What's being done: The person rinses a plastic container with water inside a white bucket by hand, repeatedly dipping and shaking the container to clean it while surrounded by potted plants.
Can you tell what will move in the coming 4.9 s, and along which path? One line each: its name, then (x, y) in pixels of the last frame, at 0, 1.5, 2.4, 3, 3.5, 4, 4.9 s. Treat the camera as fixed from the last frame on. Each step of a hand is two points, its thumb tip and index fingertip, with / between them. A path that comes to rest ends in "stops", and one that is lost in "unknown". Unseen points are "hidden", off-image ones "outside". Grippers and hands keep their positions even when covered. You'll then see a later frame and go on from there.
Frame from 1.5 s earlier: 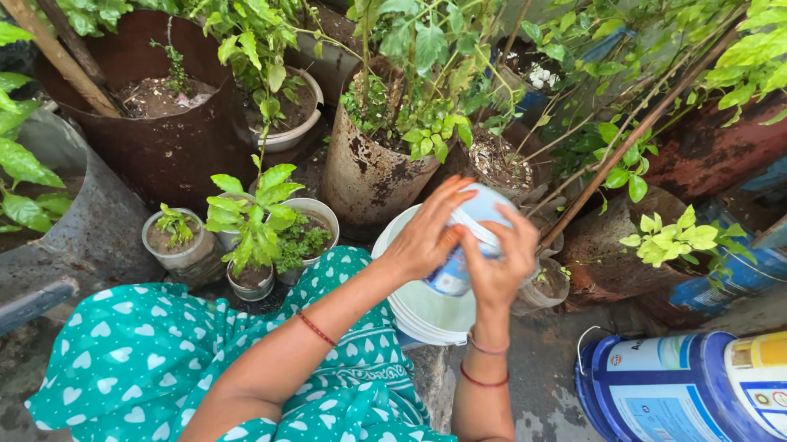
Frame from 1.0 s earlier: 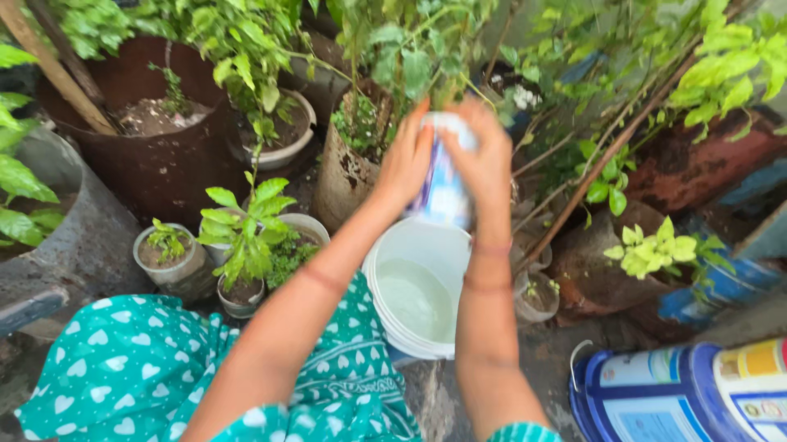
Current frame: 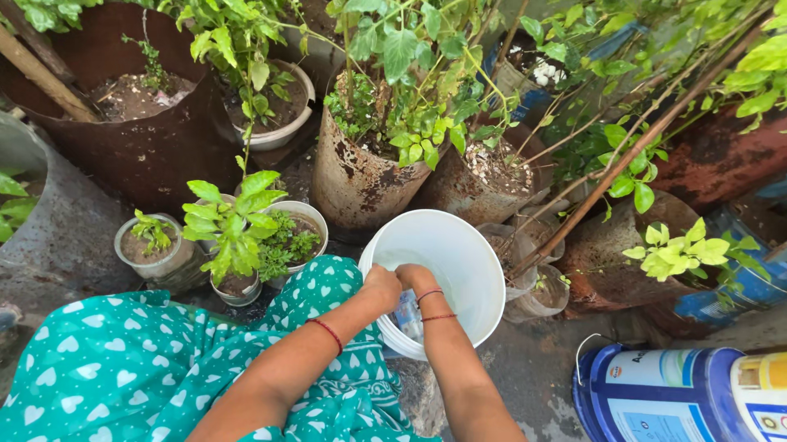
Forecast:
small plastic container with blue label: (408, 312) (457, 220) (414, 311) (423, 270) (519, 269) (441, 239) (412, 299)
left hand: (391, 299)/(388, 293) (439, 161)/(439, 147) (399, 298)/(396, 289) (413, 250)/(407, 225) (467, 258)/(496, 194) (436, 182)/(435, 167) (397, 285)/(395, 271)
right hand: (395, 289)/(396, 284) (449, 194)/(468, 172) (398, 285)/(398, 281) (422, 265)/(434, 252) (479, 290)/(532, 301) (436, 207)/(451, 198) (402, 276)/(397, 270)

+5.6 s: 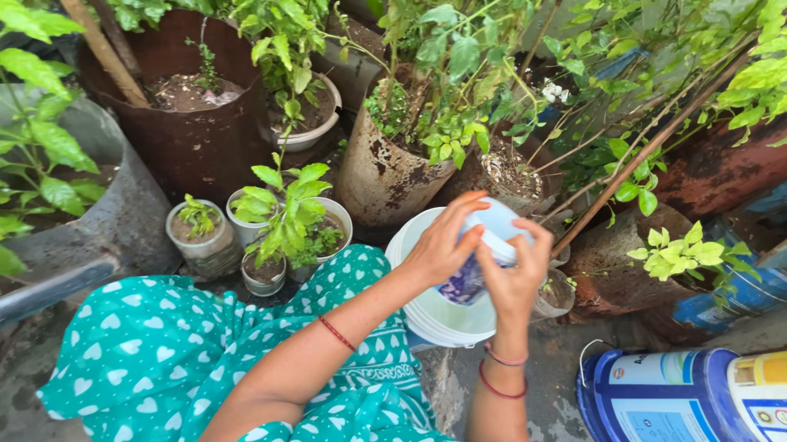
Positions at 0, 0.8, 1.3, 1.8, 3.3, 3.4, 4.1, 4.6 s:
small plastic container with blue label: (478, 249) (601, 182) (443, 283) (431, 303) (415, 199) (415, 193) (319, 177) (358, 200)
left hand: (481, 228)/(485, 207) (550, 155)/(572, 107) (449, 248)/(447, 255) (415, 300)/(413, 292) (399, 157)/(418, 134) (400, 160)/(423, 128) (289, 122)/(307, 116) (337, 166)/(350, 141)
right hand: (481, 244)/(503, 247) (590, 201)/(639, 191) (444, 264)/(441, 253) (414, 286)/(407, 272) (406, 200)/(435, 208) (409, 206)/(443, 213) (312, 145)/(316, 121) (352, 190)/(382, 196)

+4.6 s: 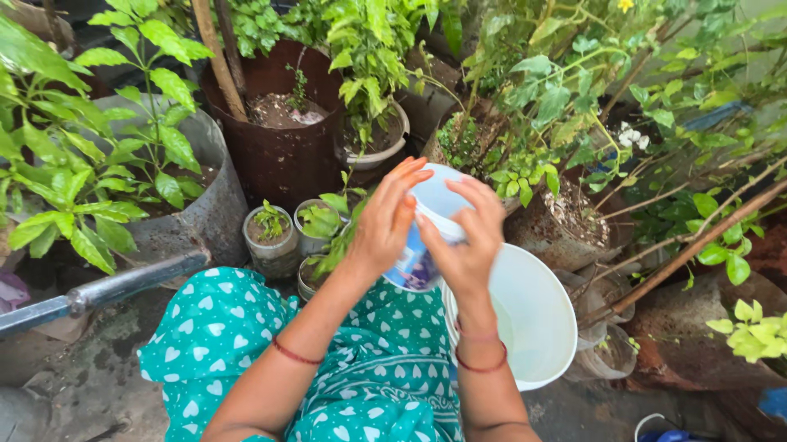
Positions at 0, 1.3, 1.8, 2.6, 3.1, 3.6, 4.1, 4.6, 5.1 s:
small plastic container with blue label: (427, 228) (487, 323) (477, 347) (504, 287) (501, 250) (352, 135) (353, 204) (445, 213) (408, 177)
left hand: (412, 195)/(426, 173) (500, 288)/(504, 288) (463, 340)/(458, 317) (496, 281)/(498, 253) (493, 250)/(500, 206) (277, 64)/(276, 36) (333, 166)/(334, 150) (432, 239)/(440, 152) (373, 144)/(381, 149)
right hand: (422, 219)/(450, 227) (482, 293)/(488, 288) (458, 327)/(458, 321) (507, 270)/(518, 266) (500, 248)/(527, 261) (356, 114)/(375, 86) (344, 194)/(355, 184) (427, 248)/(468, 238) (392, 151)/(405, 131)

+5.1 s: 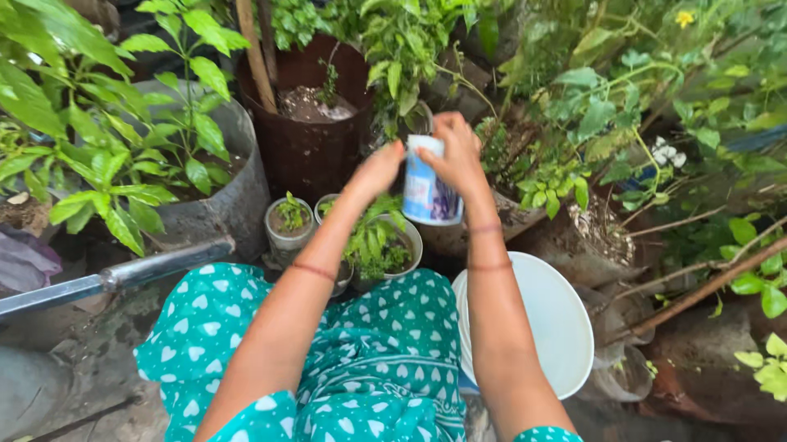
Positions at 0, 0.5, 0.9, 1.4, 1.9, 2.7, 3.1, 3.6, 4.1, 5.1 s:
small plastic container with blue label: (432, 180) (512, 292) (498, 343) (489, 348) (507, 327) (509, 284) (442, 245) (364, 252) (240, 184) (251, 210)
left hand: (399, 145)/(406, 151) (506, 278)/(503, 263) (487, 344)/(479, 318) (471, 344)/(476, 323) (493, 319)/(502, 297) (504, 283)/(511, 256) (436, 232)/(444, 200) (320, 255)/(328, 182) (202, 149)/(182, 132) (204, 162)/(181, 161)
right hand: (419, 154)/(432, 134) (520, 275)/(533, 267) (489, 316)/(490, 309) (480, 322)/(471, 317) (502, 301)/(505, 295) (511, 266)/(522, 264) (440, 234)/(462, 239) (379, 249)/(419, 242) (206, 183)/(218, 160) (200, 202)/(179, 176)

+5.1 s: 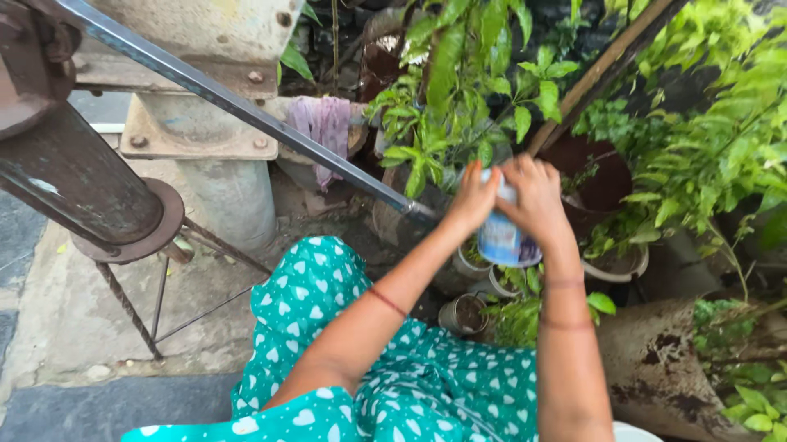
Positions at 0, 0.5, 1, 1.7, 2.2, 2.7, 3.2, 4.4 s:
small plastic container with blue label: (507, 221) (591, 302) outside outside outside outside (675, 335) (600, 276)
left hand: (498, 168)/(476, 157) (618, 285)/(604, 256) outside outside outside outside/(702, 431) (669, 332)/(685, 290) (615, 267)/(631, 250)
right hand: (494, 194)/(499, 169) (603, 295)/(614, 283) outside outside outside outside (672, 339)/(698, 376) (608, 275)/(623, 267)

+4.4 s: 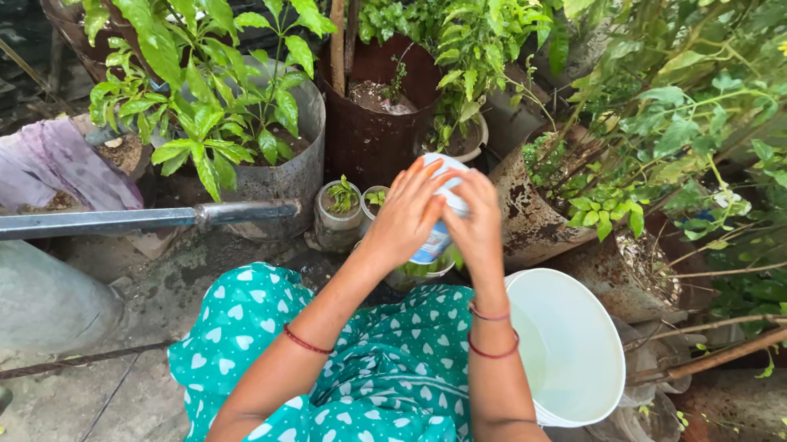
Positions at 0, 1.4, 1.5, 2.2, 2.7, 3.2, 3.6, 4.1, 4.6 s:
small plastic container with blue label: (435, 209) (542, 348) (526, 353) (514, 364) (531, 356) (578, 347) (730, 394) (582, 330) (576, 350)
left hand: (440, 198)/(447, 172) (533, 333)/(529, 322) (518, 335)/(514, 330) (502, 348)/(503, 342) (542, 343)/(554, 317) (583, 334)/(593, 315) (704, 351)/(769, 327) (605, 277)/(610, 262) (594, 314)/(595, 298)
right hand: (442, 203)/(449, 189) (534, 323)/(540, 312) (523, 328)/(530, 315) (505, 321)/(505, 324) (543, 326)/(548, 320) (598, 338)/(612, 340) (708, 384)/(757, 418) (597, 299)/(617, 289) (592, 333)/(609, 344)

